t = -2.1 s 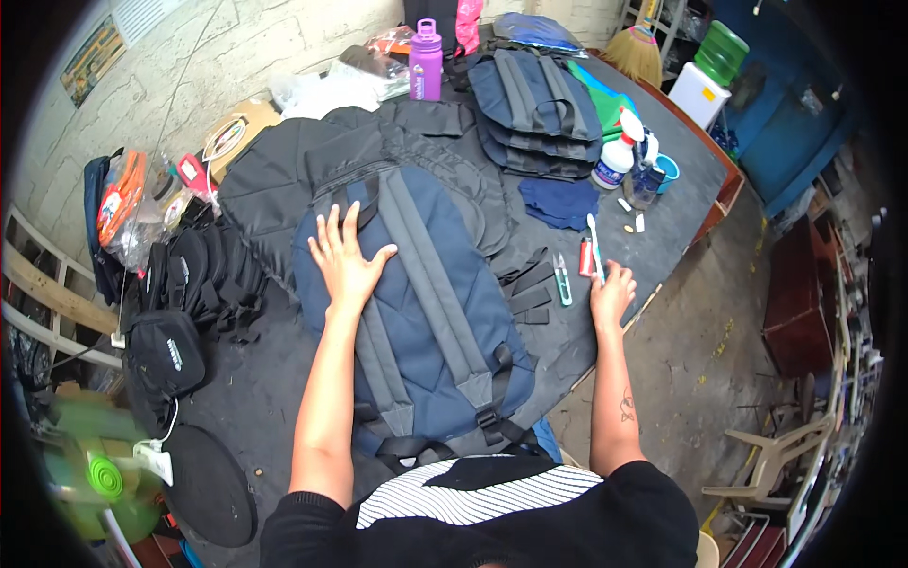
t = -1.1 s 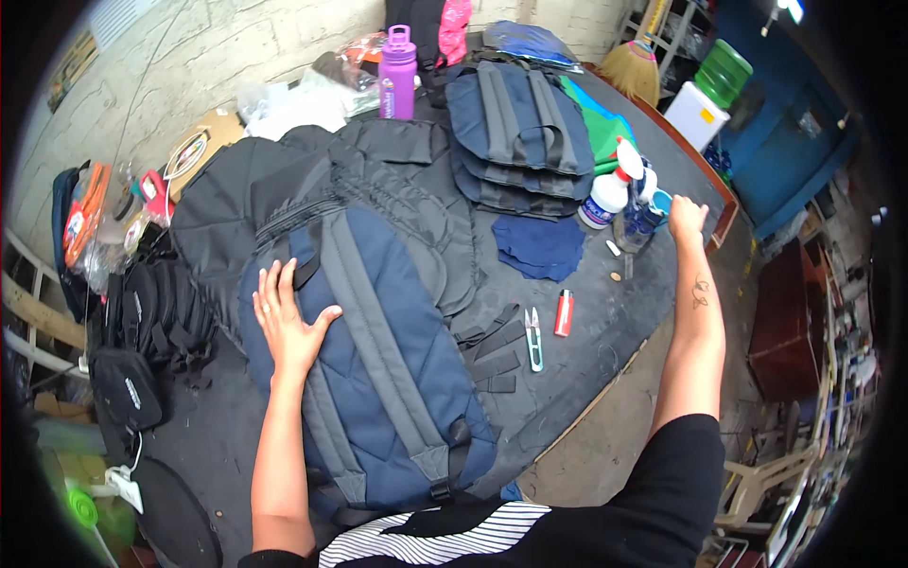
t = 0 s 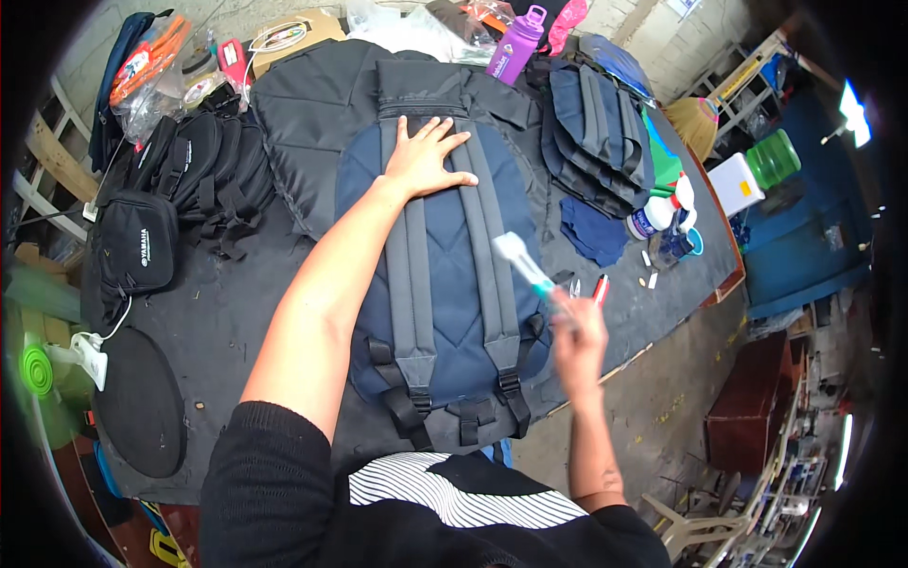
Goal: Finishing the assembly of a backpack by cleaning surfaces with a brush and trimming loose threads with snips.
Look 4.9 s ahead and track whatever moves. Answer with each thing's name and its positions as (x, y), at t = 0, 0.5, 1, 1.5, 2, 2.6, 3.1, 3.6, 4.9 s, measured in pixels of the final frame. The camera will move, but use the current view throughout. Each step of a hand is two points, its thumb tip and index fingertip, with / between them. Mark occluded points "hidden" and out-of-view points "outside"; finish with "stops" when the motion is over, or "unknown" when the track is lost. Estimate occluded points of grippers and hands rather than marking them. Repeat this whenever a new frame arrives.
white and teal toothbrush: (536, 277) (466, 268) (497, 305) (475, 363) (474, 360) (503, 288) (521, 259) (501, 191) (376, 180)
left hand: (473, 185)/(465, 136) (480, 187)/(473, 133) (473, 189)/(465, 136) (478, 187)/(471, 132) (477, 185)/(470, 131) (463, 190)/(460, 138) (469, 192)/(466, 139) (471, 195)/(463, 141) (504, 257)/(506, 203)
right hand: (564, 315)/(557, 292) (494, 306)/(486, 287) (523, 345)/(514, 314) (509, 400)/(493, 375) (510, 400)/(495, 373) (501, 319)/(506, 297) (514, 300)/(517, 283) (504, 211)/(503, 202) (430, 195)/(435, 173)

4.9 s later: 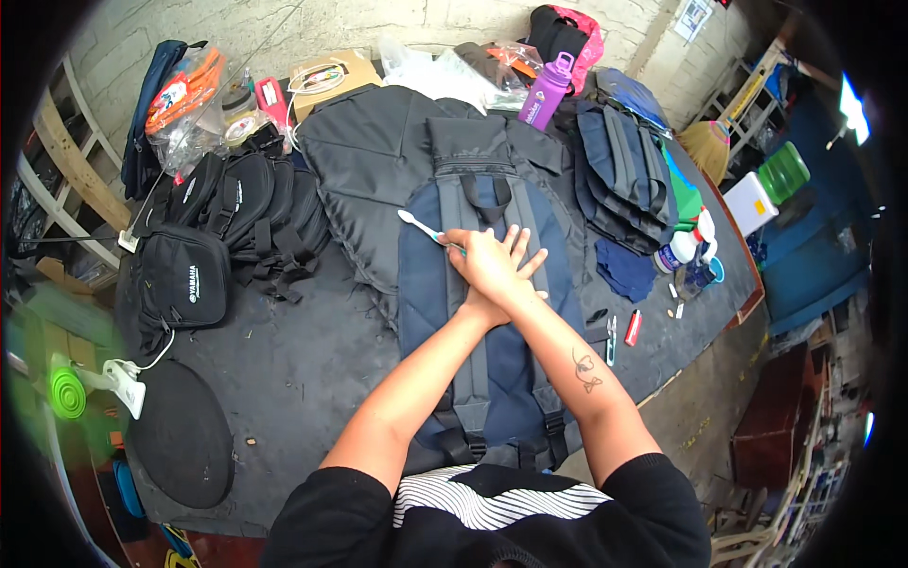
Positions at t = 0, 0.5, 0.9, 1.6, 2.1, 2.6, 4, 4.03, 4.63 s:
white and teal toothbrush: (431, 233) (441, 237) (612, 218) (455, 338) (464, 340) (594, 407) (665, 348) (666, 350) (652, 362)
navy backpack panel with gray straps and black lining: (490, 312) (490, 312) (501, 324) (501, 320) (501, 320) (502, 319) (523, 337) (526, 336) (528, 324)
left hand: (545, 299)/(545, 249) (550, 302)/(553, 255) (528, 270)/(537, 238) unknown
right hand: (481, 246)/(484, 225) (460, 246)/(453, 244) (623, 259)/(620, 234) (478, 355)/(468, 346) (482, 352)/(472, 334) (560, 423)/(580, 416) (656, 355)/(637, 364) (656, 357)/(636, 365) (639, 373)/(629, 374)

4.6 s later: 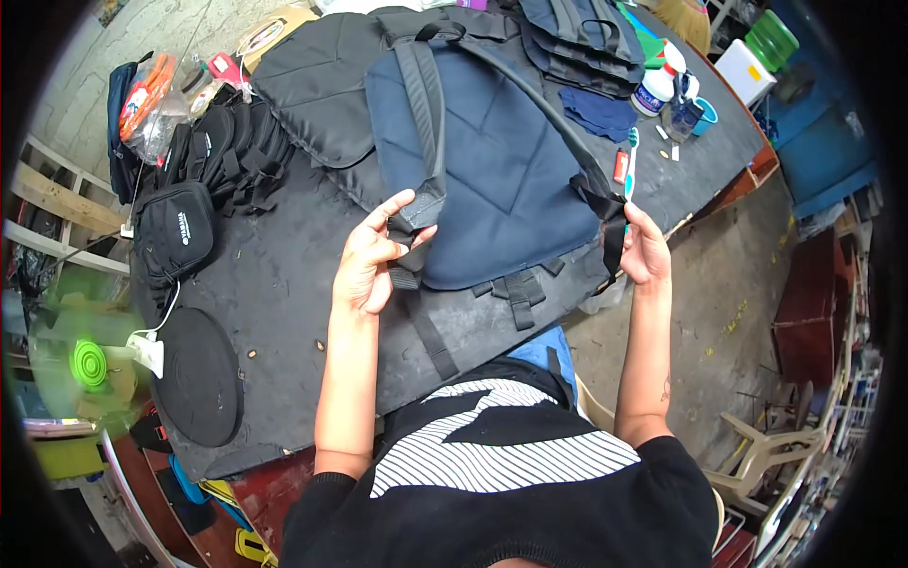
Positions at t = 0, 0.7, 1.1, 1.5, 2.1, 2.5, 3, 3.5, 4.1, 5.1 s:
white and teal toothbrush: (630, 170) (680, 159) (603, 190) (648, 181) (632, 182) stops
green thread snips: (597, 185) (597, 185) (597, 185) (597, 185) (605, 181) (552, 284) (564, 271) (539, 287) (543, 288) (701, 95)
navy backpack panel with gray straps and black lining: (487, 163) (484, 171) (482, 165) (485, 165) (481, 163) (478, 167) (483, 161) (485, 166) (485, 168) (530, 165)
left hand: (402, 246)/(409, 195) (313, 227)/(300, 200) (500, 277)/(512, 268) (517, 282)/(525, 278) (502, 268)/(506, 265) (503, 267)/(503, 265) (502, 263)/(494, 261) (469, 283)/(470, 260) (462, 111)/(461, 107) (520, 73)/(518, 64)
right hand: (632, 203)/(621, 206) (662, 194)/(649, 183) (592, 228)/(594, 222) (632, 208)/(637, 200) (614, 192)/(614, 175) (542, 291)/(557, 280) (549, 279)/(569, 263) (526, 300)/(533, 265) (522, 299)/(532, 270) (658, 96)/(663, 77)

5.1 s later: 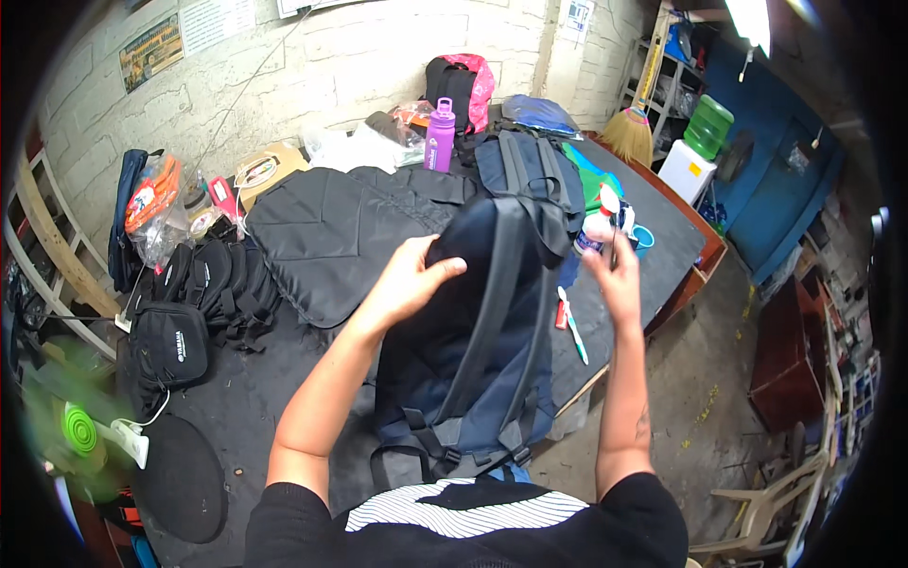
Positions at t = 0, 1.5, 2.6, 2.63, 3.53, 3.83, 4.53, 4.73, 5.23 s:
green thread snips: (613, 253) (495, 360) (478, 366) (476, 365) (476, 364) (481, 358) (548, 187) (546, 203) (540, 255)
navy backpack panel with gray straps and black lining: (475, 334) (425, 272) (433, 276) (433, 276) (425, 286) (415, 267) (510, 135) (514, 159) (520, 216)
left hand: (464, 266)/(463, 253) (439, 332)/(432, 305) (426, 331)/(416, 297) (425, 330)/(416, 296) (358, 316)/(350, 294) (339, 339)/(325, 322) stops
right hand: (581, 258)/(586, 238) (492, 365)/(489, 333) (484, 368)/(475, 340) (484, 367)/(477, 339) (479, 373)/(477, 340) (493, 352)/(475, 329) (580, 177)/(577, 179) (561, 191)/(559, 190) (532, 248)/(520, 250)

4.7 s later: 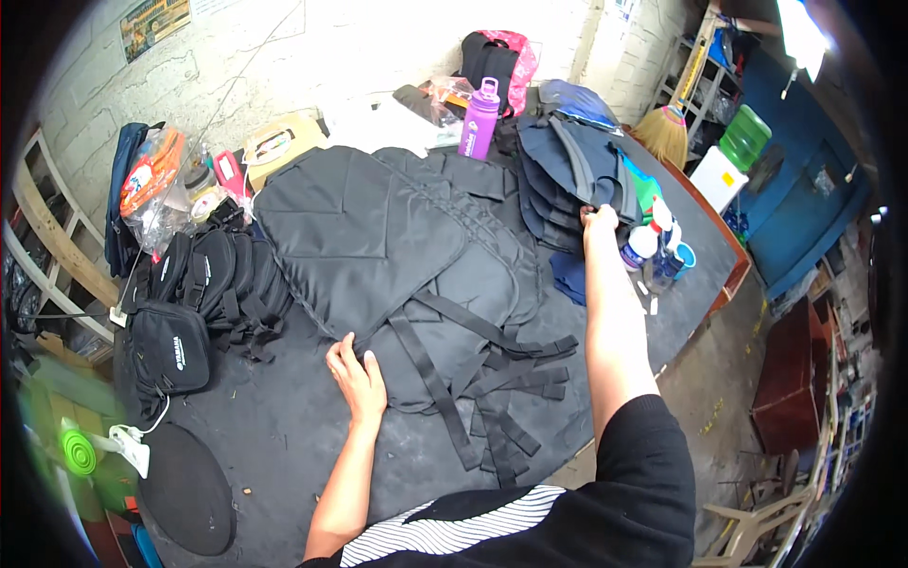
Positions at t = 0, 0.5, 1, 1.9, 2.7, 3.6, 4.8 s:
green thread snips: (594, 208) (587, 268) (577, 388) (598, 374) (592, 398) (596, 405) (590, 420)
navy backpack panel with gray straps and black lining: (572, 159) (624, 227) stops
black quilted backpack panel: (355, 237) (355, 237) (359, 250) (468, 376) (468, 386) stops
left hand: (368, 355)/(349, 335) (364, 354)/(347, 335) (398, 311)/(386, 275) unknown
right hand: (607, 193)/(604, 191) (579, 258)/(565, 258) (568, 377)/(563, 380) (587, 373)/(587, 372) (574, 406)/(579, 402) (575, 409)/(583, 398) (585, 425)/(594, 414)

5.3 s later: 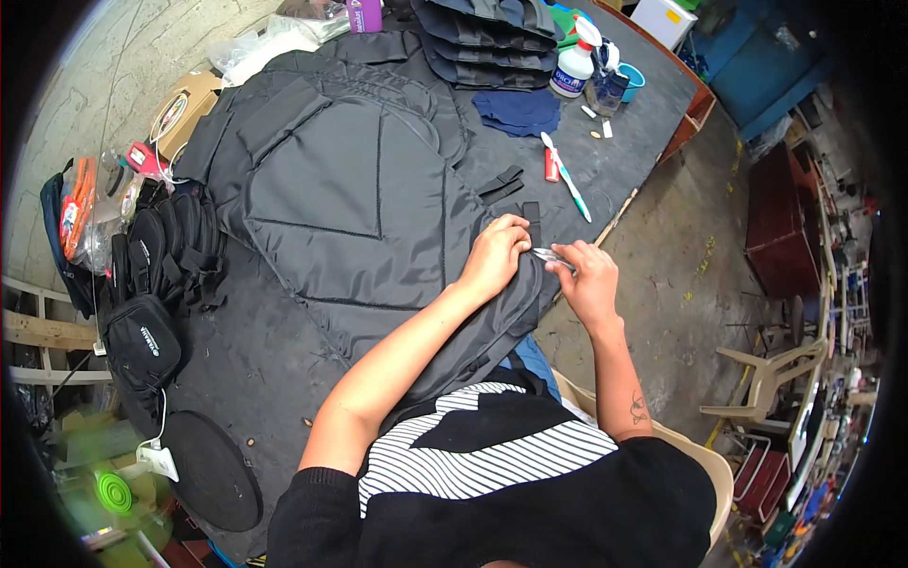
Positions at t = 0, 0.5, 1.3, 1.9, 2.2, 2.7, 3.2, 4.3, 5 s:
green thread snips: (553, 257) (551, 257) (553, 241) (535, 229) (538, 225) (534, 222) (538, 227) (527, 224) (578, 201)
black quilted backpack panel: (386, 241) (387, 242) (386, 242) (389, 245) (389, 245) (388, 248) (389, 247) (388, 247) (432, 209)
left hand: (524, 245)/(523, 244) (524, 243)/(523, 241) (488, 225)/(490, 191) (492, 229)/(483, 196) (493, 230)/(483, 197) (494, 230)/(485, 199) (492, 230)/(484, 201) (490, 229)/(488, 200) (321, 271)/(296, 253)
right hand: (550, 264)/(559, 251) (547, 263)/(555, 252) (540, 239)/(547, 231) (524, 229)/(530, 220) (525, 226)/(532, 216) (517, 226)/(520, 219) (524, 225)/(524, 220) (528, 227)/(535, 218) (553, 202)/(555, 199)

